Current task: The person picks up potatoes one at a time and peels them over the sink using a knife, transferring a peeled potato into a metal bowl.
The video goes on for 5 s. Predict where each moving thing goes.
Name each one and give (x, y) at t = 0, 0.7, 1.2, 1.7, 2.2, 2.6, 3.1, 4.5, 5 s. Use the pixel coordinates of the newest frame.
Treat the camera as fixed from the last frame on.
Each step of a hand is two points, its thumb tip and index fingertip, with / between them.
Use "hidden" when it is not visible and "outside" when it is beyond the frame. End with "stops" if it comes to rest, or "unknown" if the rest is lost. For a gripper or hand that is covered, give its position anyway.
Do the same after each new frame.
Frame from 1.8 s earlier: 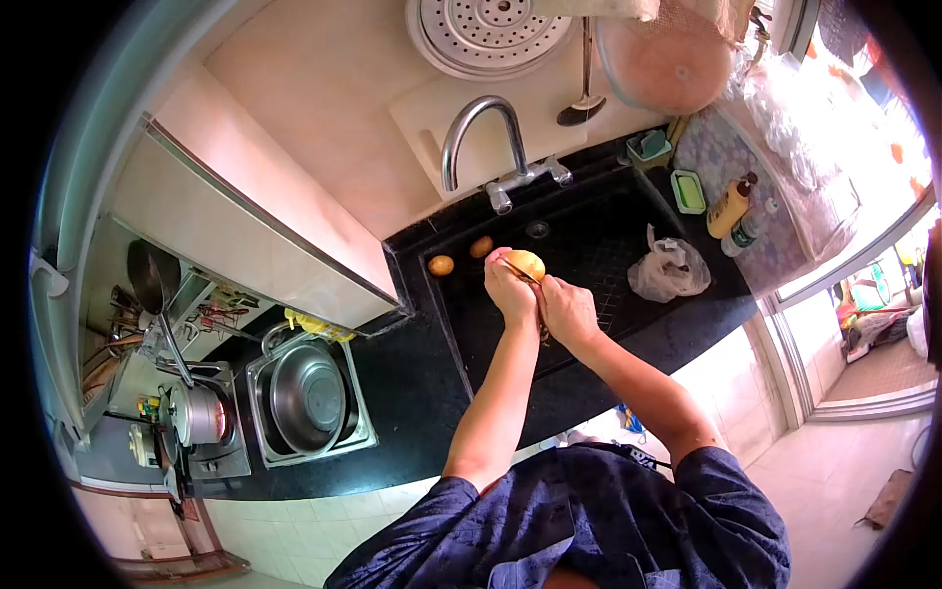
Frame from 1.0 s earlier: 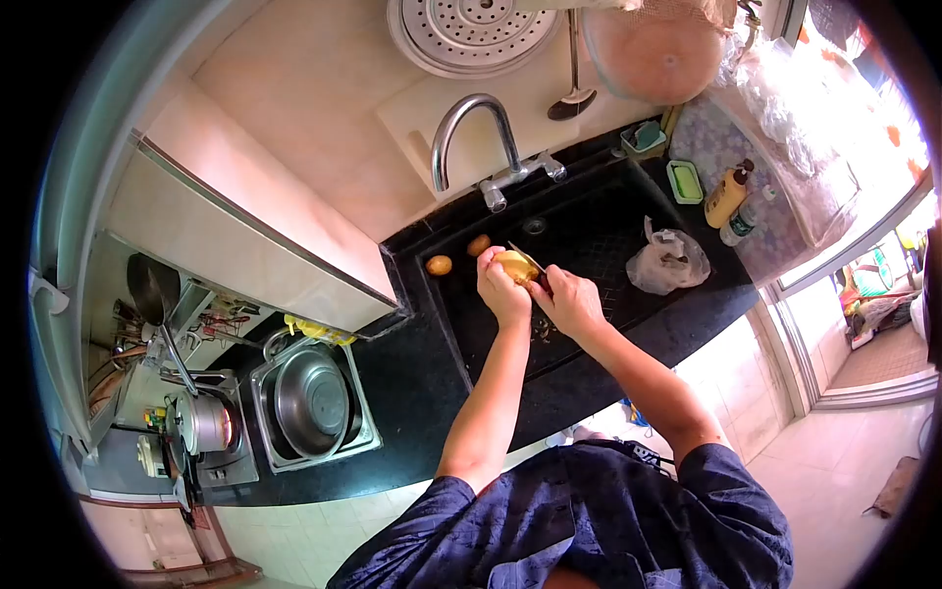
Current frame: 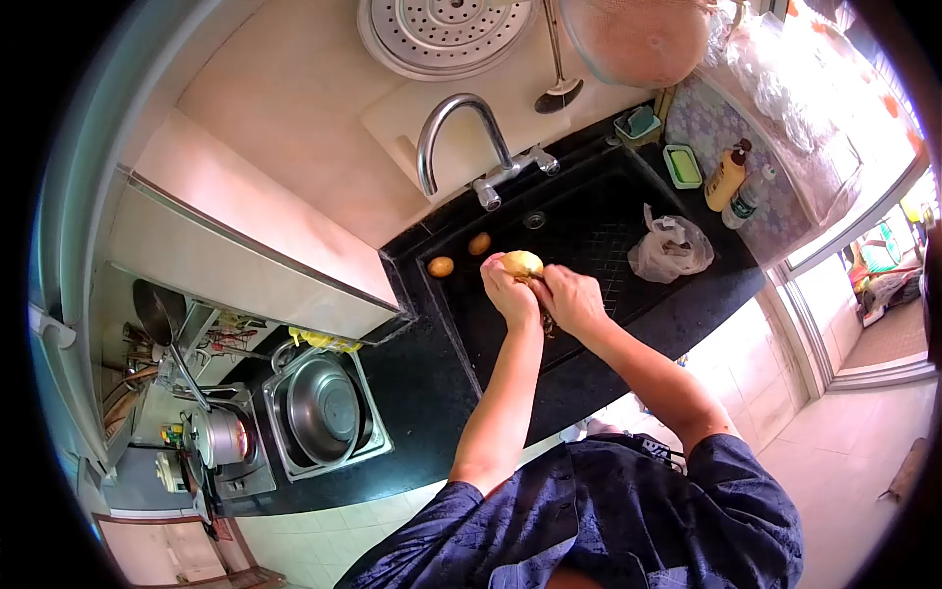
left hand: (493, 262)/(505, 255) (499, 262)/(514, 257) (494, 266)/(504, 257) (503, 258)/(530, 255) (502, 254)/(521, 254) (497, 257)/(511, 253) (494, 259)/(513, 254) (494, 262)/(512, 262) (494, 263)/(513, 263)

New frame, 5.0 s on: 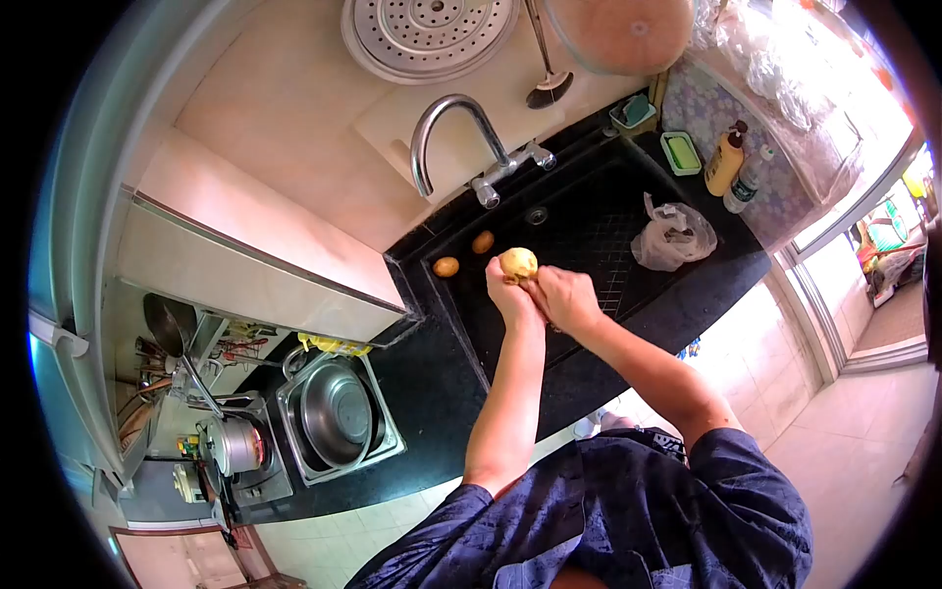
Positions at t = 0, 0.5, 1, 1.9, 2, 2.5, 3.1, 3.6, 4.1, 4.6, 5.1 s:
peeled yellow potato: (518, 264) (523, 270) (522, 267) (532, 271) (530, 271) (533, 282) (521, 270) stops
small paring knife: (527, 280) (533, 257) (525, 280) (534, 288) (546, 283) (543, 275) (533, 255) (533, 274) (532, 282) (532, 284) (532, 262)
right hand: (521, 284)/(543, 285) (535, 276)/(555, 275) (528, 283)/(548, 282) (538, 294)/(558, 295) (543, 283)/(562, 286) (540, 289)/(560, 286) (536, 276)/(552, 282) (532, 280)/(548, 280) (537, 284)/(553, 284) (534, 293)/(551, 290) (532, 281)/(551, 283)

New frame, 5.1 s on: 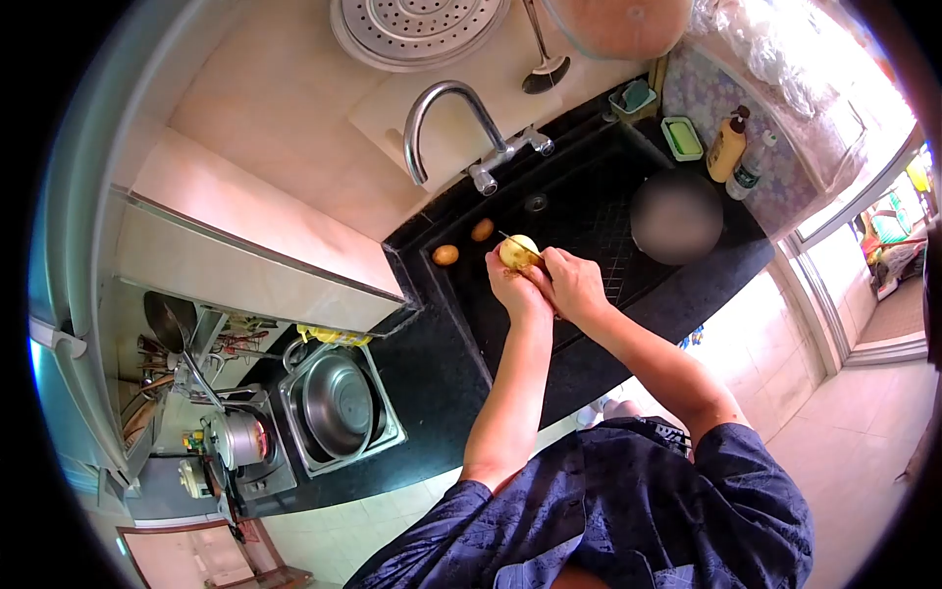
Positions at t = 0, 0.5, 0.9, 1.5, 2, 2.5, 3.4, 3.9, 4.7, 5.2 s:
peeled yellow potato: (518, 252) (513, 246) (512, 244) (528, 250) (510, 253) (512, 256) (491, 256) (489, 260) (488, 261) (488, 252)
small paring knife: (528, 249) (527, 263) (527, 243) (540, 247) (529, 243) (521, 270) (514, 266) (522, 231) (518, 264) (513, 270)
left hand: (488, 253)/(513, 247) (483, 250)/(499, 241) (484, 247)/(501, 238) (503, 235)/(514, 233) (480, 243)/(503, 238) (493, 247)/(506, 239) (484, 241)/(507, 236) (483, 238)/(502, 230) (495, 236)/(512, 237) (481, 246)/(495, 241)

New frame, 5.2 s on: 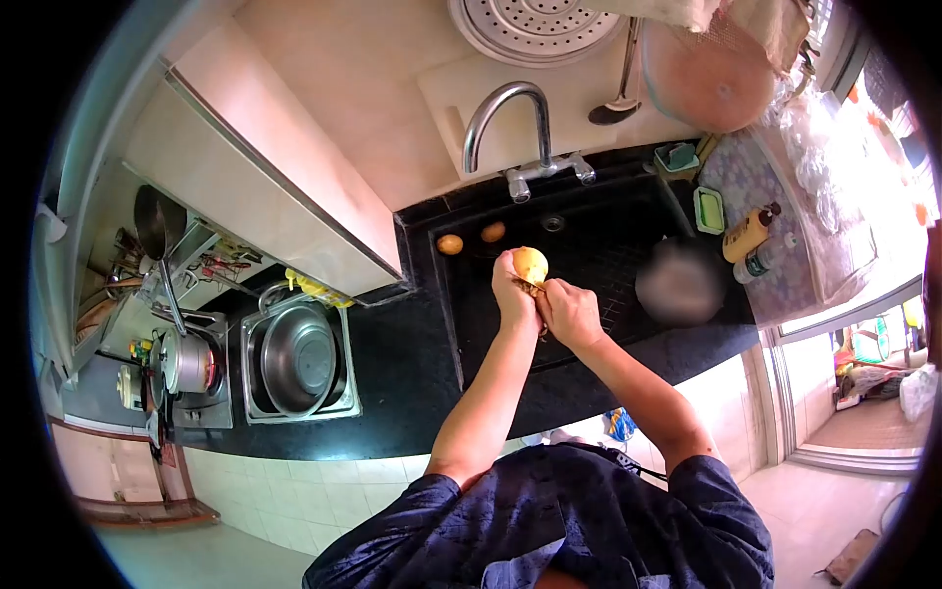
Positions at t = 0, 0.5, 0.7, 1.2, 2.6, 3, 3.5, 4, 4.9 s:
peeled yellow potato: (530, 267) (533, 271) (532, 275) (536, 285) (414, 339) (323, 369) (307, 339) stops
small paring knife: (531, 286) (553, 264) (546, 297) (554, 269) (528, 313) (542, 320) (544, 320) (518, 300) (551, 305)
left hand: (505, 252)/(520, 252) (509, 256)/(532, 258) (511, 260)/(532, 262) (521, 267)/(537, 266) (376, 340)/(399, 336) (308, 374)/(317, 372) (369, 400)/(376, 409) (506, 314)/(511, 316) (457, 246)/(453, 243)
right hand: (534, 295)/(550, 296) (551, 280)/(563, 285) (551, 288)/(561, 295) (558, 286)/(574, 295) (536, 324)/(545, 332) (550, 332)/(557, 339) (549, 331)/(554, 344) (520, 316)/(518, 333) (553, 318)/(570, 325)

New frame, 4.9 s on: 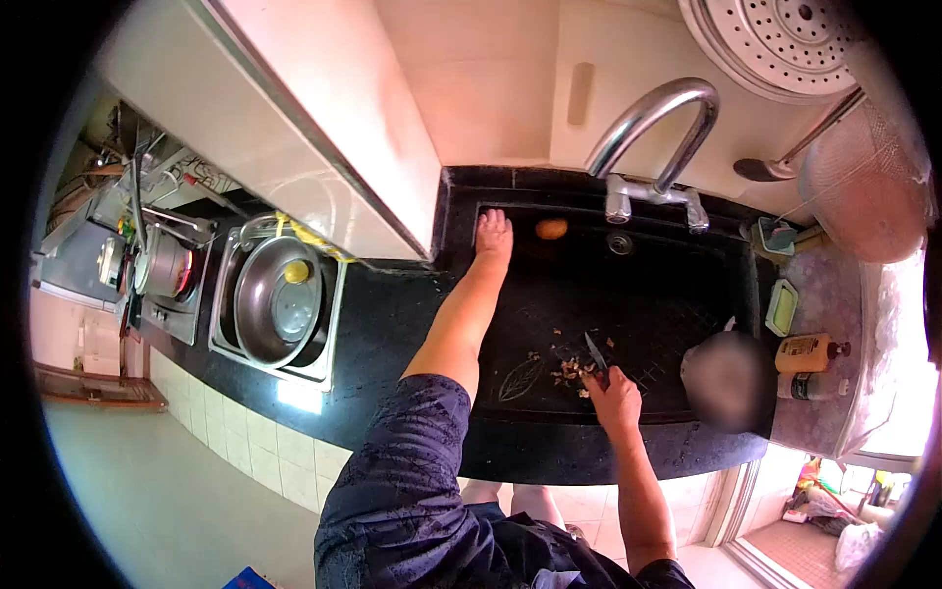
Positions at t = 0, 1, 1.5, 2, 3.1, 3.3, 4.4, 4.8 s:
small paring knife: (596, 356) (586, 345) (566, 361) (593, 329) (594, 374) (590, 365) (607, 366) (595, 368)
round golden-brown potato: hidden (566, 357) (572, 341) (574, 348) (594, 343) (602, 347) stops
left hand: (504, 230)/(500, 223) (542, 331)/(568, 328) (550, 324)/(571, 317) (552, 322)/(577, 317) (560, 316)/(597, 315) (567, 318)/(606, 316) (585, 330)/(609, 319) (581, 324)/(610, 320)
right hand: (593, 374)/(606, 387) (575, 370)/(594, 376) (566, 373)/(583, 381) (582, 358)/(602, 367) (589, 381)/(608, 386) (589, 386)/(605, 396) stops

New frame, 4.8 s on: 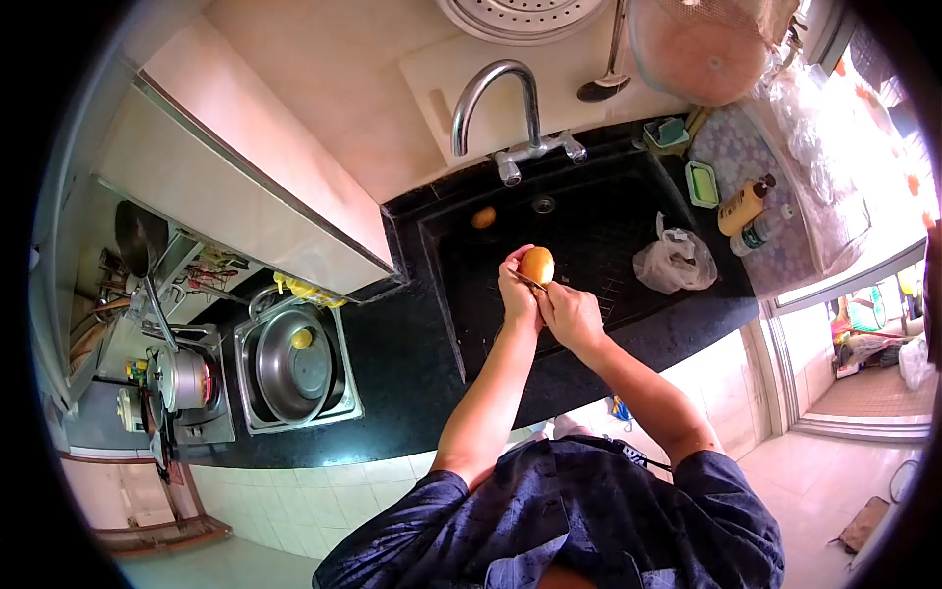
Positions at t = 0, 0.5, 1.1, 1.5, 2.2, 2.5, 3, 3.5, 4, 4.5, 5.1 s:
small paring knife: (531, 281) (545, 276) (543, 255) (525, 278) (529, 283) (528, 283) (544, 254) (526, 281) (545, 249) (531, 285) (529, 282)
right hand: (537, 295)/(553, 301) (536, 280)/(554, 287) (540, 280)/(561, 284) (534, 291)/(549, 298) (537, 294)/(552, 299) (535, 297)/(554, 299) (541, 278)/(562, 283) (534, 292)/(552, 294) (539, 279)/(562, 281) (535, 297)/(557, 304) (537, 292)/(555, 296)

